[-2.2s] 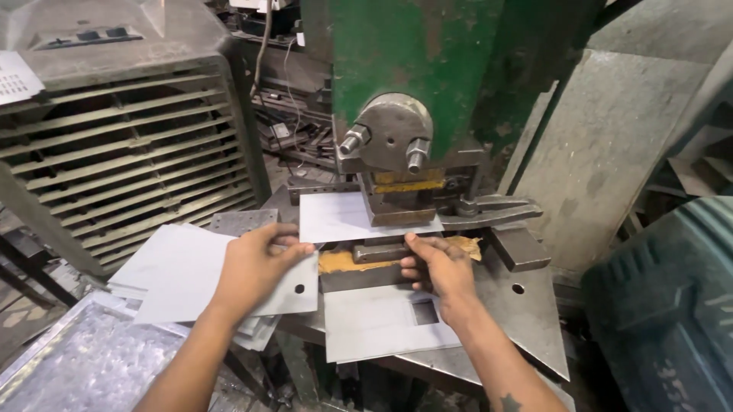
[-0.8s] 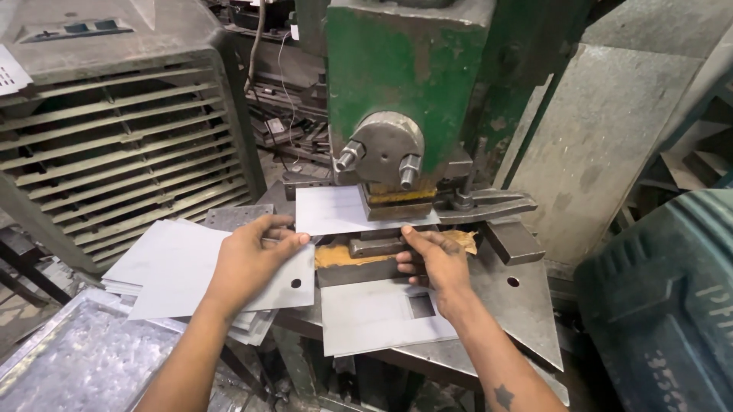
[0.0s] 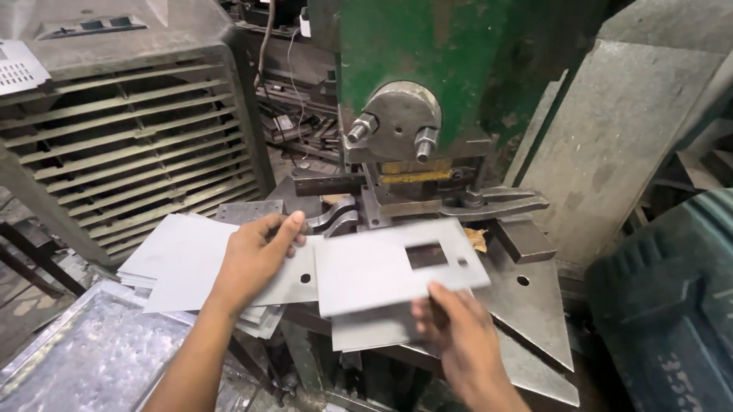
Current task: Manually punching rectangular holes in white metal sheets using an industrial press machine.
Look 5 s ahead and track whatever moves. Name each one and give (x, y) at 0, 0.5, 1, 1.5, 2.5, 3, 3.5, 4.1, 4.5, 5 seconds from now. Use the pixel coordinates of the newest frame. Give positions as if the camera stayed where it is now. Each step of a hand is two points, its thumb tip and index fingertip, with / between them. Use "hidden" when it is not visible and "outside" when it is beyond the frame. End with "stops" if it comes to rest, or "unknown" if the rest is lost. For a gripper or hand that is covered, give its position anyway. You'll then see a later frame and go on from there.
white metal sheet: (401, 265) (406, 304) (407, 305) (420, 306) (406, 312) stops
white metal sheet: (233, 272) (235, 270) (236, 269) (247, 271) (359, 270) (369, 212) (374, 209) (381, 207) stops
left hand: (300, 218)/(303, 236) (302, 222)/(298, 237) (302, 223)/(300, 235) (310, 226)/(305, 233) (312, 246)/(283, 220) (316, 241)/(306, 233) (320, 238)/(305, 231) (321, 240)/(298, 223) stops
right hand: (434, 287)/(428, 291) (440, 316)/(437, 338) (441, 325)/(434, 345) (455, 327)/(448, 342) (436, 291)/(426, 286) (424, 231)/(420, 233) (422, 227)/(419, 239) (430, 226)/(426, 241) stops

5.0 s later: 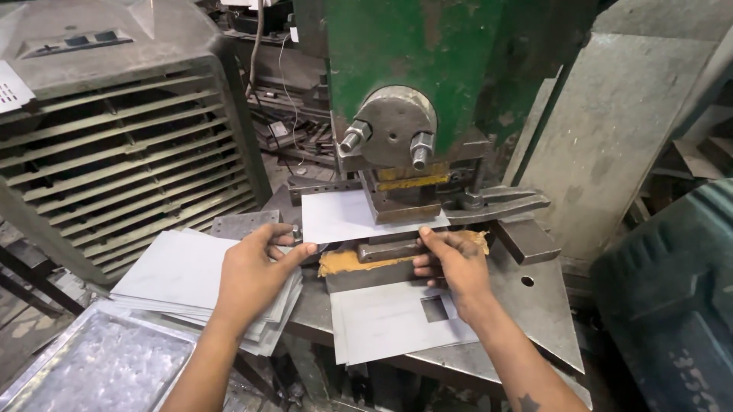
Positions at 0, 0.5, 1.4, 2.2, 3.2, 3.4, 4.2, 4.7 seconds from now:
white metal sheet: (373, 214) (373, 213) (415, 298) (401, 319) stops
white metal sheet: hidden hidden (205, 272) (216, 273) (237, 269) (248, 279) (367, 249) (365, 217)
white metal sheet: hidden hidden hidden hidden hidden (201, 273) (229, 280) (224, 284)
left hand: (314, 250)/(289, 232) (314, 247)/(287, 227) (289, 230)/(286, 249) (217, 231)/(188, 217) (222, 250)/(207, 230) (193, 278)/(166, 248) (230, 282)/(209, 251) (321, 253)/(284, 226)
right hand: (425, 229)/(421, 247) (427, 229)/(422, 246) (460, 310)/(449, 319) (399, 354)/(395, 374) (255, 342)/(236, 370) (303, 393)/outside (423, 262)/(416, 267) (408, 232)/(408, 239)

